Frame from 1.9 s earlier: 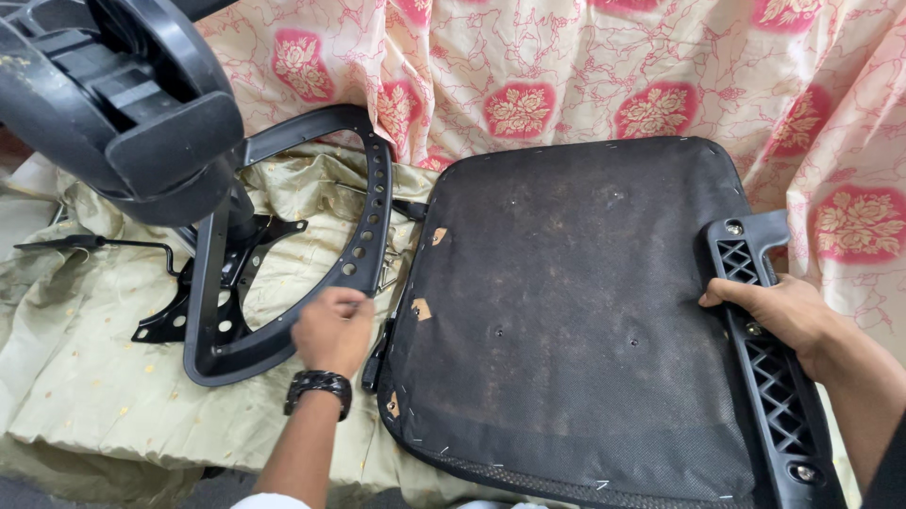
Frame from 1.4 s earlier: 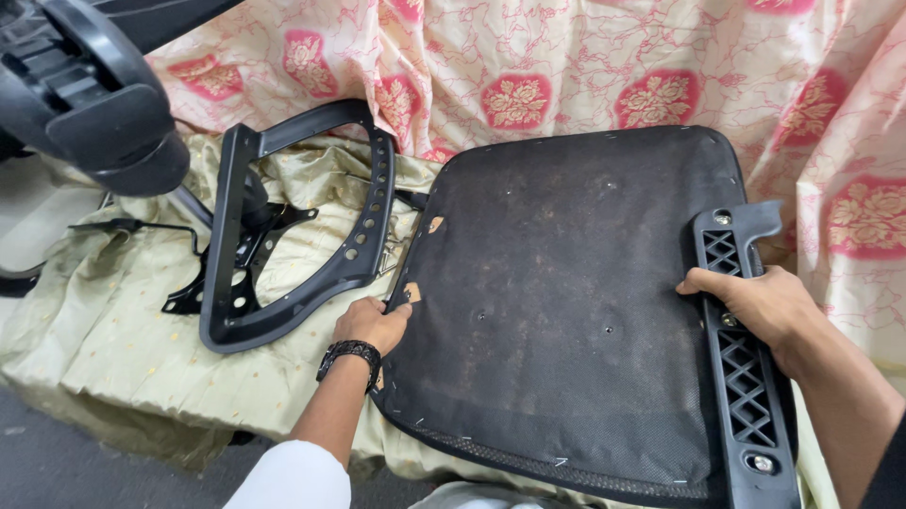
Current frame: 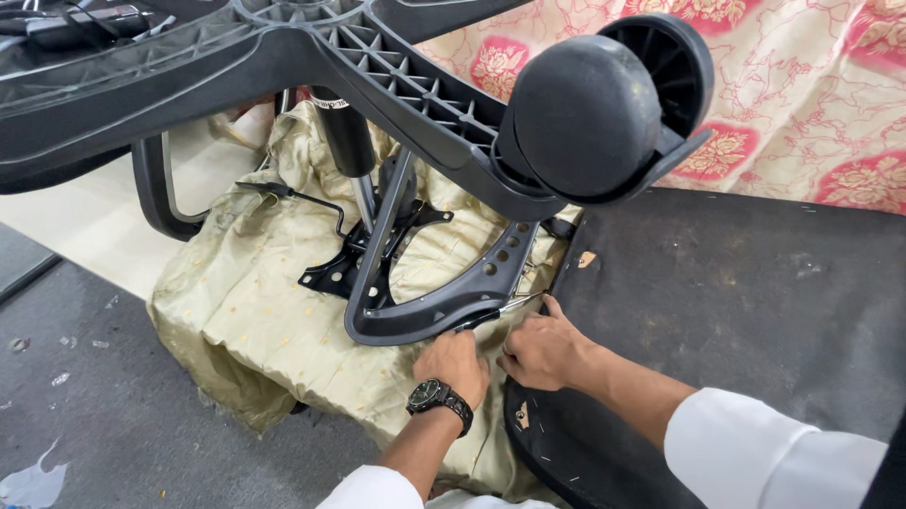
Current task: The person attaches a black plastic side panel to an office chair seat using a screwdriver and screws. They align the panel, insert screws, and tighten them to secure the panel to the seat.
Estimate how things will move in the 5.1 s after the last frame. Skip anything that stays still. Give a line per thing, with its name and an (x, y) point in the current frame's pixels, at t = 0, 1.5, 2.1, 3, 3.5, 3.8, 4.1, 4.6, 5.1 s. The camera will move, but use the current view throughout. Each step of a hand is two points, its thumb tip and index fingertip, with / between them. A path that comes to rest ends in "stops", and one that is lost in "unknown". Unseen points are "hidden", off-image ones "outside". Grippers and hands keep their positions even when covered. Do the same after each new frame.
black office chair seat: (715, 346) (733, 350) (735, 357) (827, 391) (851, 403) (859, 406) (852, 403) outside outside
black plastic armrest side panel: (432, 254) (432, 254) (432, 254) (432, 254) (426, 243) (426, 245) (440, 279) (591, 291) (719, 277)
left hand: (482, 355)/(471, 346) (581, 367)/(571, 398) (593, 374)/(605, 396) (630, 395)/(628, 410) (368, 299)/(336, 300) (359, 302)/(361, 305) (372, 352)/(366, 348) (579, 396)/(557, 385) (767, 387)/(742, 350)
right hand: (507, 364)/(524, 364) (521, 348)/(565, 343) (524, 361)/(575, 339) (574, 370)/(643, 339) (580, 381)/(643, 346) (586, 379)/(665, 345) (589, 380)/(663, 346) (628, 408)/(697, 376) (750, 416)/(742, 371)

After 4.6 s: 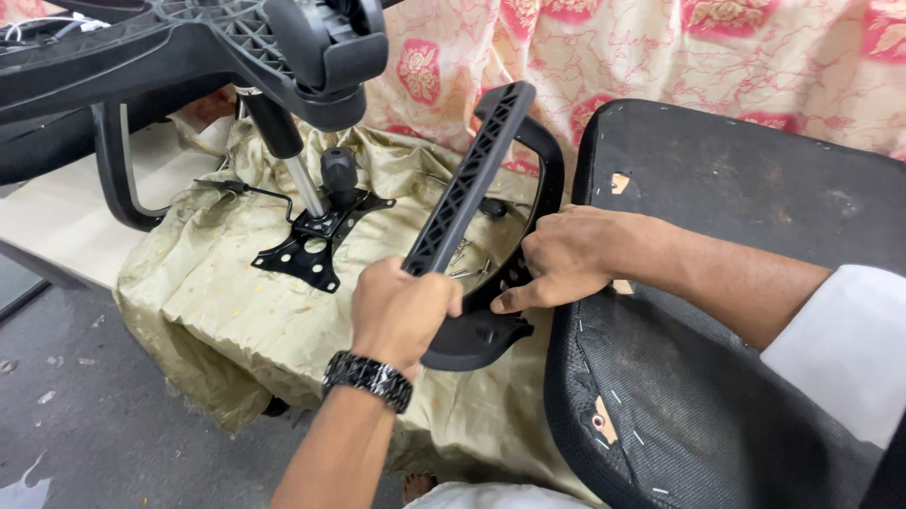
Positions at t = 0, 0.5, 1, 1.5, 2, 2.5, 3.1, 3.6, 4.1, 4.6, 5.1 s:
black office chair seat: (736, 311) (813, 308) (820, 301) (800, 301) (827, 295) (847, 328) (812, 333) (790, 337) (774, 338) stops
black plastic armrest side panel: (481, 226) (571, 198) (582, 243) (600, 237) (632, 233) (634, 222) (601, 246) (580, 263) (562, 281) (556, 288) (548, 302)
left hand: (450, 299)/(437, 295) (586, 264)/(572, 241) (621, 357)/(600, 297) (643, 381)/(627, 299) (715, 379)/(668, 294) (710, 374)/(630, 252) (677, 379)/(582, 260) (640, 371)/(540, 285) (592, 349)/(542, 304) (581, 312)/(590, 317) (574, 338)/(579, 328)
right hand: (498, 311)/(571, 289) (589, 300)/(598, 274) (624, 235)/(642, 235) (637, 198)/(604, 171) (703, 475)/(750, 283) (683, 422)/(749, 315) (653, 414)/(714, 318) (621, 432)/(666, 341) (602, 440)/(639, 354) (596, 454)/(621, 352) (615, 474)/(622, 359)

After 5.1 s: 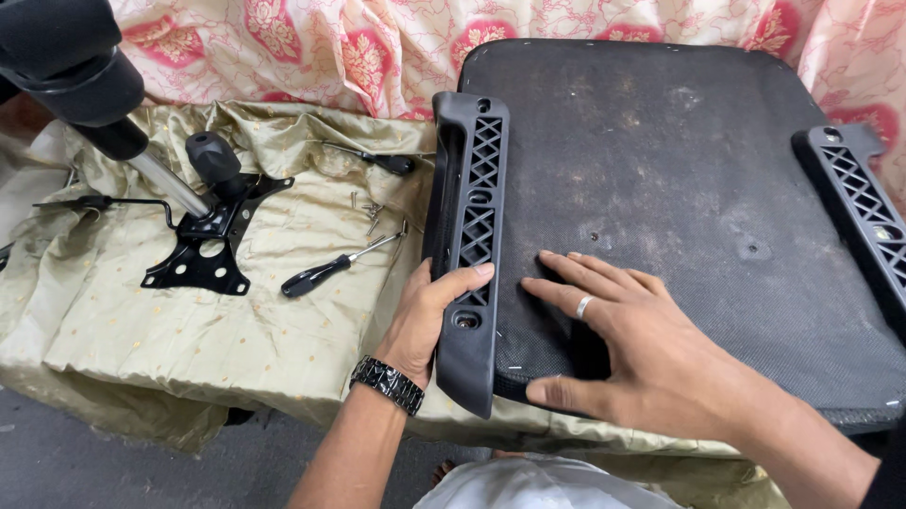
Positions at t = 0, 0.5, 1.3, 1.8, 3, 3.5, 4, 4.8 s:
black plastic armrest side panel: (469, 240) (479, 246) (473, 256) (469, 261) (472, 256) (485, 244) (485, 239) (464, 241)
small silver screw: hidden hidden hidden hidden (417, 194) (519, 213) (521, 289) (511, 413)
left hand: (484, 269)/(494, 258) (492, 289)/(493, 276) (493, 285)/(480, 279) (491, 291)/(473, 289) (482, 268)/(485, 282) (493, 263)/(498, 285) (489, 255)/(493, 272) (469, 251)/(480, 272)
right hand: (541, 388)/(533, 279) (553, 257)/(550, 220) (413, 203)/(415, 206) (417, 228)/(427, 219) (430, 188)/(416, 184) (534, 211)/(522, 194) (530, 283)/(520, 268) (515, 410)/(499, 398)

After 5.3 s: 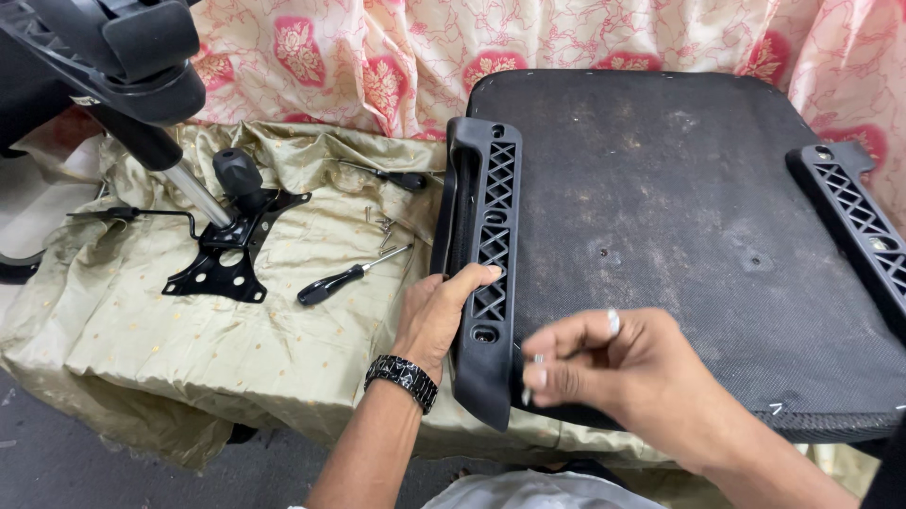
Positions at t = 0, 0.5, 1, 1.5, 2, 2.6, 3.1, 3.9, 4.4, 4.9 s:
small silver screw: (531, 382) (494, 332) (489, 334) (491, 335) (493, 335) (494, 332) (497, 329) (502, 326) hidden hidden
left hand: (490, 271)/(492, 291) (487, 274)/(478, 303) (488, 274)/(473, 308) (487, 275)/(476, 310) (490, 276)/(482, 314) (487, 272)/(488, 311) (486, 266)/(483, 314) (488, 267)/(485, 303) (494, 271)/(484, 296) (495, 272)/(483, 296)
right hand: (540, 372)/(525, 359) (499, 342)/(482, 320) (502, 347)/(479, 324) (500, 351)/(471, 324) (496, 353)/(481, 327) (498, 354)/(476, 336) (470, 348)/(491, 330) (481, 353)/(522, 321) (479, 343)/(501, 325) (470, 343)/(499, 324)

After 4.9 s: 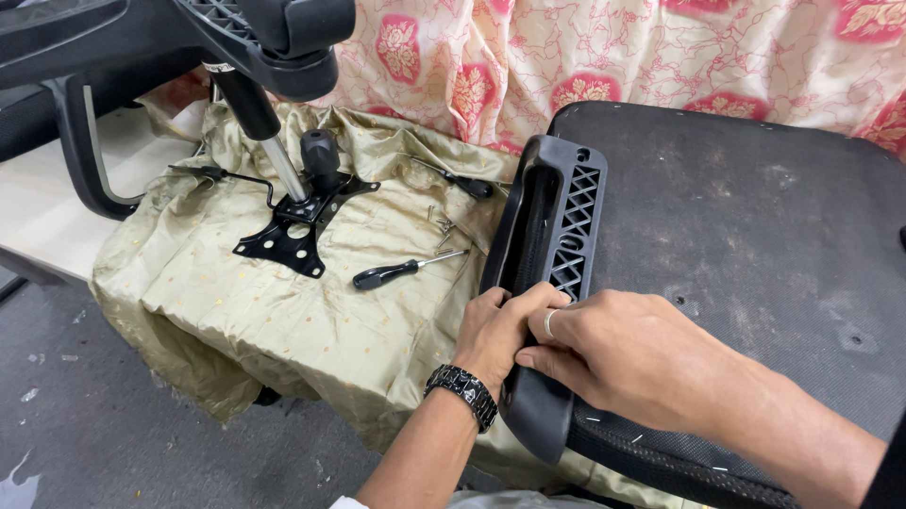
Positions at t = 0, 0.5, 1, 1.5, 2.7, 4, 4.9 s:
black-handled screwdriver: (406, 267) (406, 267) (406, 267) (406, 267) (391, 273) (551, 122) (691, 240)
left hand: (556, 296)/(536, 317) (555, 295)/(537, 314) (554, 294)/(534, 314) (552, 294)/(537, 319) (559, 304)/(498, 307) (569, 292)/(549, 310) (568, 299)/(552, 313)
right hand: (524, 362)/(554, 349) (536, 369)/(581, 364) (531, 358)/(577, 361) (528, 367)/(565, 365) (391, 292)/(397, 272) (564, 81)/(598, 40) (677, 242)/(818, 93)

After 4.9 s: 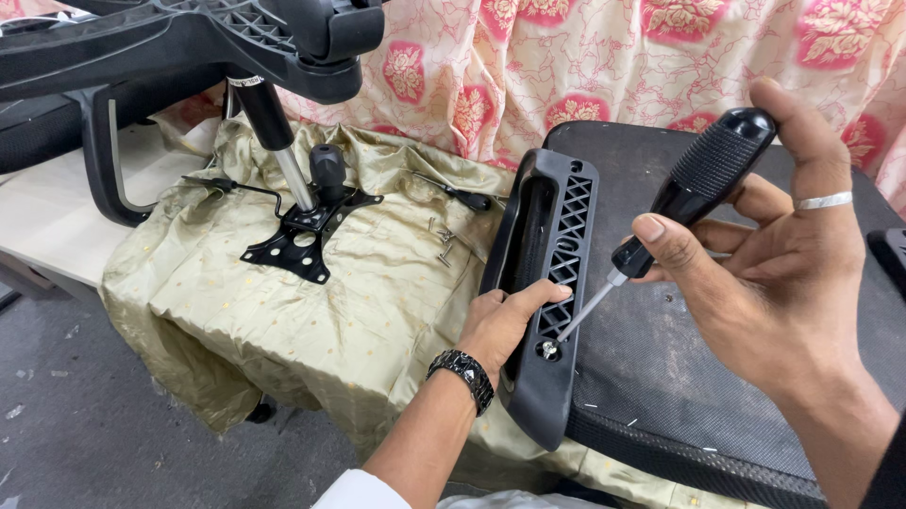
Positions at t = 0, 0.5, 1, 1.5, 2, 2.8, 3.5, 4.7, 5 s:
black-handled screwdriver: (665, 223) (640, 224) (615, 239) (607, 227) (612, 223) (669, 239) (674, 227) (663, 213) (668, 201)
right hand: (654, 226)/(764, 96) (612, 232)/(709, 81) (599, 221)/(661, 110) (579, 203)/(645, 95) (596, 211)/(656, 91) (692, 216)/(756, 124) (678, 207)/(736, 103) (670, 172)/(733, 88) (660, 170)/(719, 90)

